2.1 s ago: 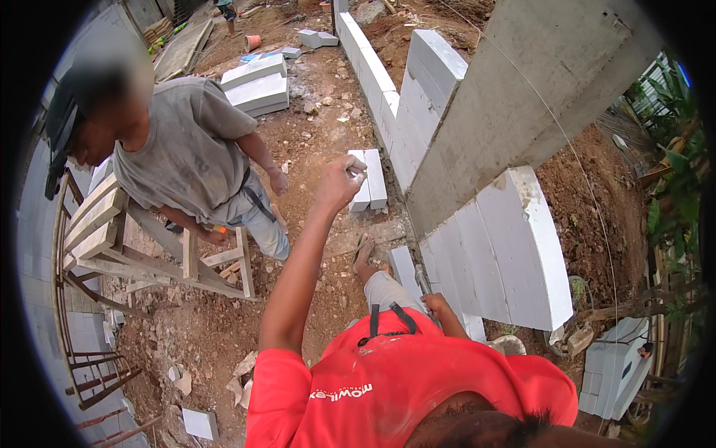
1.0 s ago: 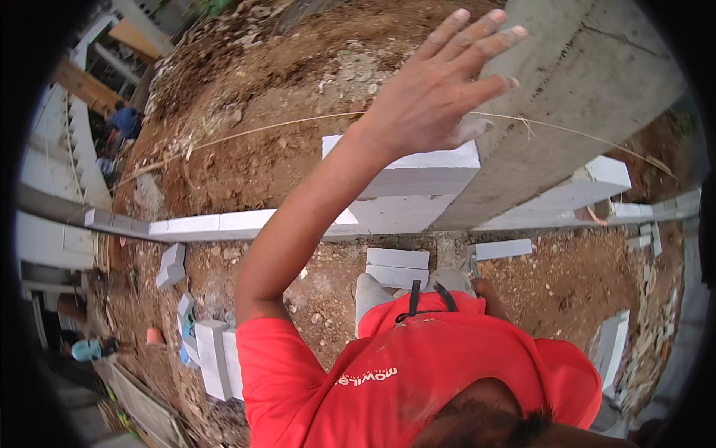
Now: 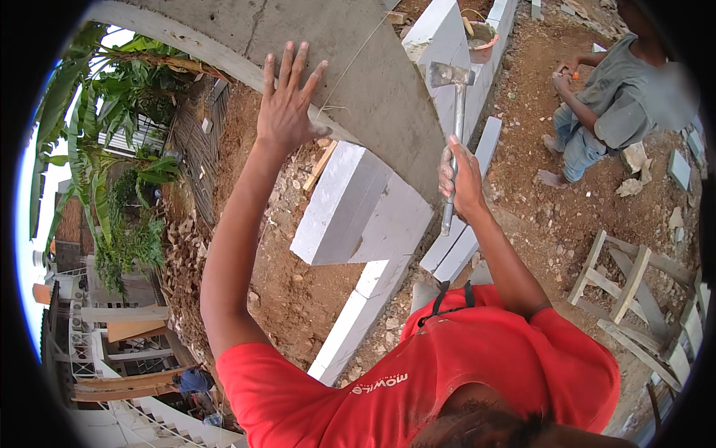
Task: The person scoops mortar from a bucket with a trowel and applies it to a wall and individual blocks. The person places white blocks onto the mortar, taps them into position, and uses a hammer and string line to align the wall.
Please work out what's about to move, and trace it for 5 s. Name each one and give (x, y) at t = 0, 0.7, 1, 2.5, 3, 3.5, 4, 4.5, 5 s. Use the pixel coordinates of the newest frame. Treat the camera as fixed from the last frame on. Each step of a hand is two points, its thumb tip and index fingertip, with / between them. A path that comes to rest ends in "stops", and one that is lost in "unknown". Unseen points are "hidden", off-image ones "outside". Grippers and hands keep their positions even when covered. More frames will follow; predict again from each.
metal-handled hammer: (456, 132) (373, 81) (459, 86) (372, 97) (414, 90) (394, 92) (369, 100) (408, 82) (384, 97)
left hand: (321, 127)/(325, 61) (296, 98)/(313, 59) (299, 100)/(315, 62) (300, 108)/(312, 68) (303, 105)/(314, 65) (308, 100)/(319, 60) (308, 105)/(314, 66) stops
right hand: (455, 138)/(450, 160) (373, 67)/(365, 87) (422, 68)/(409, 85) (374, 80)/(368, 100) (399, 84)/(387, 104) (367, 87)/(364, 105) (371, 79)/(369, 97) (385, 77)/(382, 95) (386, 81)/(384, 97)

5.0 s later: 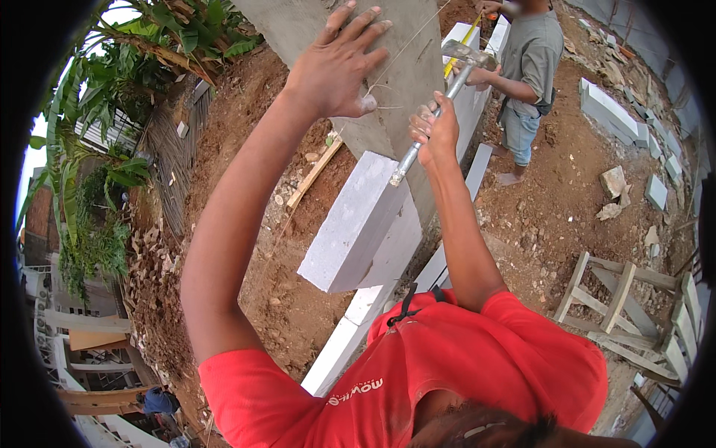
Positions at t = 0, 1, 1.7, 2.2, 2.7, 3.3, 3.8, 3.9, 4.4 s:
metal-handled hammer: (439, 109) (452, 101) (457, 86) (453, 105) (451, 116) (459, 163) (456, 161) (456, 160) (418, 93)
left hand: (375, 99)/(384, 50) (376, 95)/(387, 45) (382, 96)/(391, 42) (382, 96)/(393, 40) (386, 95)/(394, 41) (392, 107)/(395, 53) (393, 113)/(394, 59) (392, 113)/(395, 60) (373, 90)/(399, 51)
right hand: (443, 92)/(439, 108) (450, 73)/(447, 85) (439, 68)/(440, 79) (450, 88)/(444, 99) (437, 103)/(432, 117) (453, 147)/(452, 158) (449, 148)/(449, 161) (453, 145)/(450, 158) (442, 71)/(429, 90)

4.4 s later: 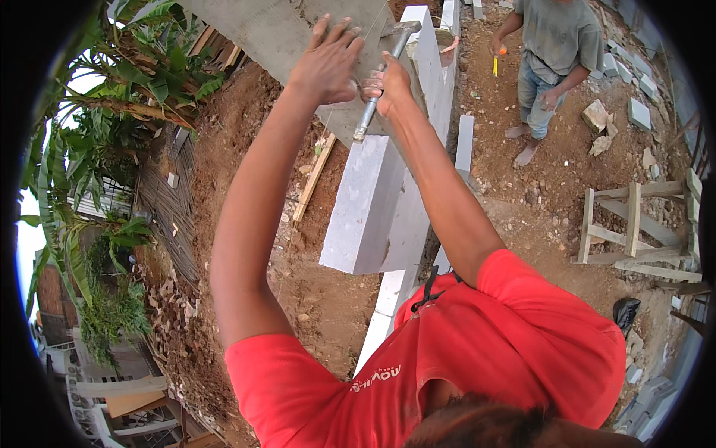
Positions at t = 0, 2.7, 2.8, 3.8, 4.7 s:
metal-handled hammer: (383, 74) (464, 134) (472, 139) (537, 231) (538, 129)
left hand: (343, 81)/(356, 43) (372, 93)/(359, 44) (374, 92)/(361, 44) (369, 28)/outside (470, 53)/(472, 45)
right hand: (397, 49)/(391, 68) (453, 117)/(457, 127) (462, 129)/(465, 137) (538, 231)/(543, 237) (532, 126)/(534, 129)

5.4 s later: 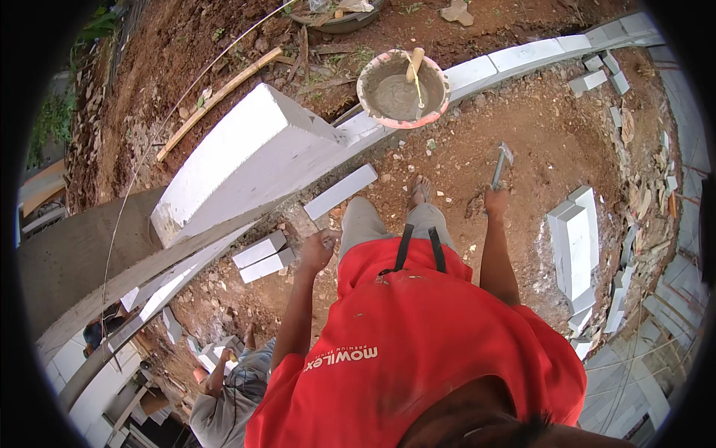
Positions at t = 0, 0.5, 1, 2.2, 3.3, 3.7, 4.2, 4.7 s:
metal-handled hammer: (499, 170) (467, 142) stops
wooden-handled trowel: (412, 74) (412, 74) (416, 84) (428, 103) (165, 176) (176, 179) (215, 147) (264, 74)
left hand: (336, 239)/(335, 235) (430, 163)/(415, 160) (426, 115)/(398, 131) (399, 118)/(392, 121) (379, 217)/(379, 216) (406, 250)/(406, 248) (364, 224)/(367, 225) (382, 124)/(378, 130)
right hand: (484, 185)/(490, 192) (481, 95)/(477, 87) (425, 64)/(432, 58) (448, 101)/(449, 108) (194, 166)/(183, 154) (212, 164)/(191, 150) (268, 124)/(240, 105) (350, 60)/(319, 49)

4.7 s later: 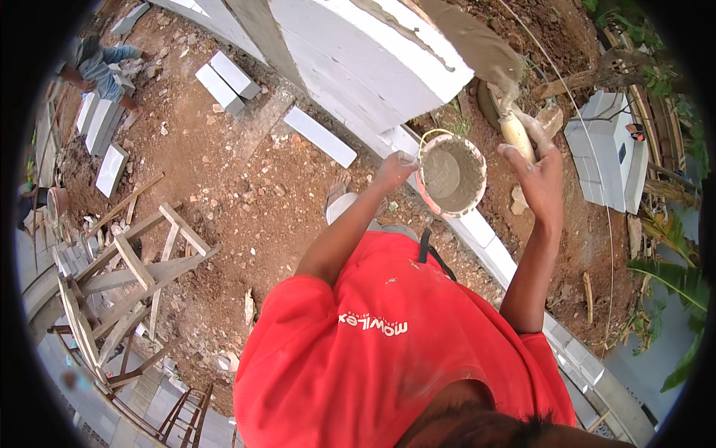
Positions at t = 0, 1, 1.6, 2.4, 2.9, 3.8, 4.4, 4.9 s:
wooden-handled trowel: (499, 81) (450, 198) (462, 206) (503, 93) (453, 40) (505, 143) (494, 165) (472, 32)
left hand: (416, 164)/(407, 161) (419, 183)/(416, 171) (392, 188)/(388, 180) (320, 198)/(320, 200) (305, 195)/(305, 197) (301, 191)/(300, 193) (288, 193)/(287, 194) (281, 172)/(281, 172)
right hand: (507, 149)/(511, 120) (455, 214)/(455, 212) (469, 230)/(465, 228) (515, 153)/(524, 124) (475, 97)/(484, 67) (526, 163)/(534, 169) (515, 188)/(513, 199) (485, 47)/(499, 59)

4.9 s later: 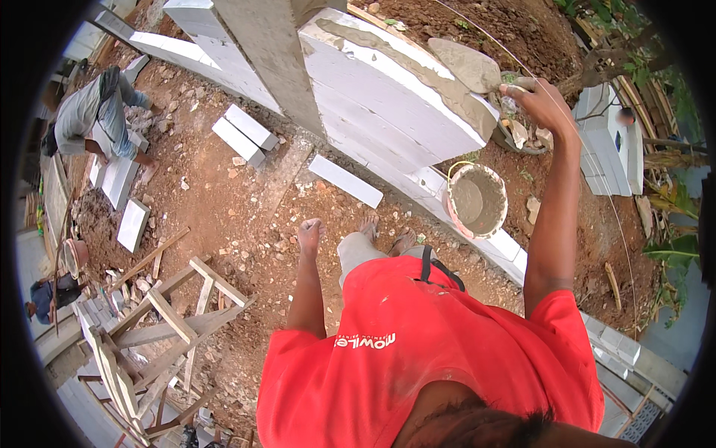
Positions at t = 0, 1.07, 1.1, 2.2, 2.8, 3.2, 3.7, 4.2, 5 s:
wooden-handled trowel: (483, 76) (543, 176) (540, 189) (500, 218) (498, 217) (498, 216) (469, 213) (482, 210) (526, 212)
long white block: (346, 181) (346, 181) (346, 181) (349, 187) (334, 191) (343, 209) (370, 254) (419, 242) (478, 244)
left hand: (317, 222)/(317, 223) (324, 237)/(320, 238) (324, 235)/(319, 236) (366, 201)/(377, 186) (339, 205)/(351, 187) (335, 234)/(323, 209) (370, 290)/(341, 264) (411, 285)/(389, 253) (468, 284)/(447, 241)
right hand: (497, 89)/(507, 95) (556, 192)/(560, 195) (553, 205)/(556, 206) (497, 220)/(502, 221) (499, 226)/(504, 230) (497, 225)/(503, 226) (465, 225)/(468, 228) (492, 232)/(487, 228) (539, 235)/(544, 220)

